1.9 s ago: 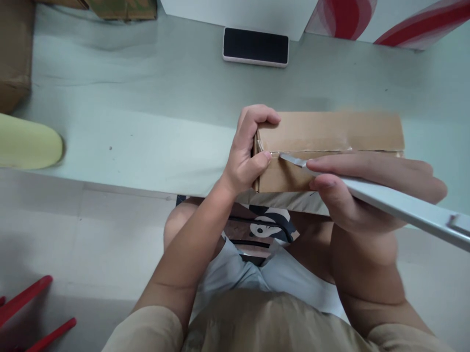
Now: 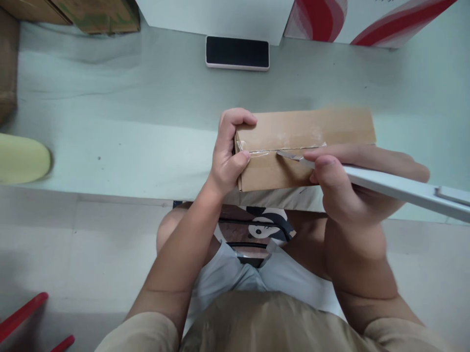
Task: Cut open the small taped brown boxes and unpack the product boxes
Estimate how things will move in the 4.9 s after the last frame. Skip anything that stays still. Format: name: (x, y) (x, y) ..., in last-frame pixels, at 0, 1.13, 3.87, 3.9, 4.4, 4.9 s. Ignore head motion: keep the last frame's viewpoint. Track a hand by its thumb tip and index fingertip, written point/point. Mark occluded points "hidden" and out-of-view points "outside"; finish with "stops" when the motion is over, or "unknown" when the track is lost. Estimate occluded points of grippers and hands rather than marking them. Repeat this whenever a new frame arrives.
narrow brown cardboard box: (305, 150) (307, 149) (305, 132) (308, 133) (326, 149) (323, 152)
left hand: (248, 163)/(253, 123) (251, 158)/(253, 122) (224, 84)/(218, 113) (227, 83)/(218, 111) (272, 131)/(275, 141) (260, 126)/(255, 158)
right hand: (314, 153)/(300, 165) (329, 153)/(305, 162) (382, 134)/(358, 135) (387, 137)/(358, 138) (430, 165)/(349, 157) (440, 185)/(345, 171)

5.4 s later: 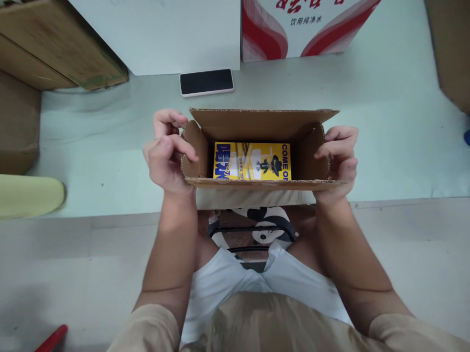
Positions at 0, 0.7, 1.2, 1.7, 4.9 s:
narrow brown cardboard box: (258, 150) (296, 171) (275, 161) (275, 162) (282, 129)
yellow WATER product box: (253, 162) (253, 162) hidden hidden (194, 162)
left hand: (162, 134)/(185, 167) (319, 156)/(309, 171) (310, 171)/(292, 172) (298, 171)/(280, 173) unknown
right hand: (358, 161)/(310, 161) (340, 185)/(325, 146) (287, 198)/(306, 125) (283, 197)/(306, 127) (264, 178)/(313, 131)

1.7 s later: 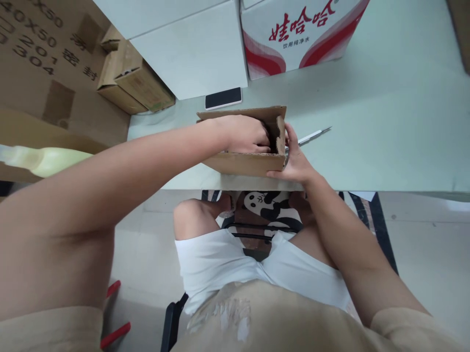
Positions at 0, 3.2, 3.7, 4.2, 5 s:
narrow brown cardboard box: (246, 144) (252, 117) (258, 118) stops
yellow WATER product box: hidden (200, 147) (224, 242) (244, 211) (271, 27)
left hand: (270, 153)/(261, 157) (154, 160)/(130, 126) (153, 286)/(146, 252) (203, 241)/(215, 191) (167, 121)/(161, 32)
right hand: (267, 179)/(284, 122) (253, 163)/(289, 124) unknown

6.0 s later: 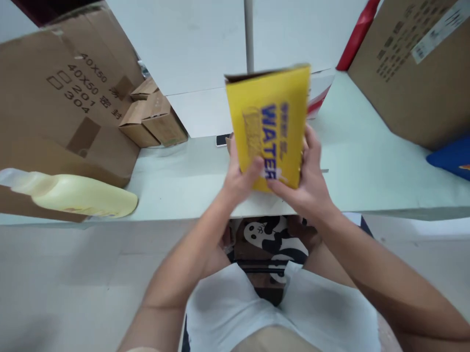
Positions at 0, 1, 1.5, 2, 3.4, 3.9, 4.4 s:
narrow brown cardboard box: (266, 153) (266, 153) (266, 153) (266, 153) (366, 122) (366, 115) (352, 89)
yellow WATER product box: (269, 129) (337, 112) (332, 114) (325, 105) (321, 99) (321, 99) hidden
left hand: (252, 151)/(253, 128) (315, 245)/(299, 239) (314, 244)/(297, 239) (314, 247)/(297, 241) (299, 250)/(281, 239) (301, 248)/(283, 237) (304, 243)/(284, 232)
right hand: (274, 194)/(304, 136) (348, 116)/(343, 115) (347, 117)/(346, 122) (334, 116)/(338, 113) (395, 131)/(390, 136) (387, 105)/(385, 113) (378, 75)/(354, 88)

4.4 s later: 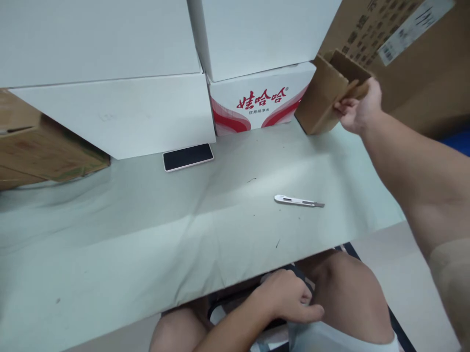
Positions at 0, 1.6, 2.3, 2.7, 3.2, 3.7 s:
narrow brown cardboard box: (330, 93) hidden (303, 111) stops
white utility knife: (298, 201) (298, 201) (298, 201) (298, 201) (314, 181) (304, 167)
taped brown box with green print: (44, 145) outside (103, 230) (147, 256) (157, 251) (225, 201)
left hand: (322, 316)/(293, 303) (203, 251)/(200, 280) (164, 266)/(163, 291) (80, 322)/(83, 296) (111, 269)/(103, 217) (139, 260)/(140, 211)
right hand: (366, 81)/(335, 93) (5, 147)/(29, 153) (186, 184)/(199, 180) (297, 218)/(296, 206) (307, 192)/(305, 178) (281, 178)/(291, 170)

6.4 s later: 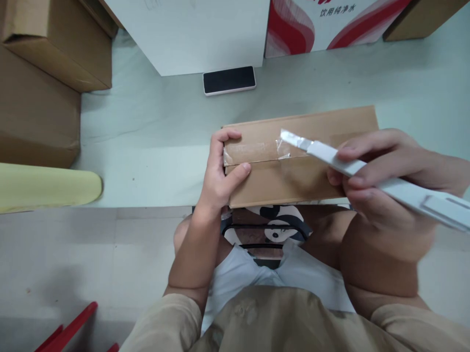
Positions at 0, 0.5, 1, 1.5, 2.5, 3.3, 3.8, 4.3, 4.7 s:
white utility knife: (375, 178) (371, 184) (378, 180) (384, 176) (420, 172) (415, 175) (418, 174) (419, 174) (426, 146)
right hand: (341, 190)/(342, 189) (334, 173)/(333, 188) unknown

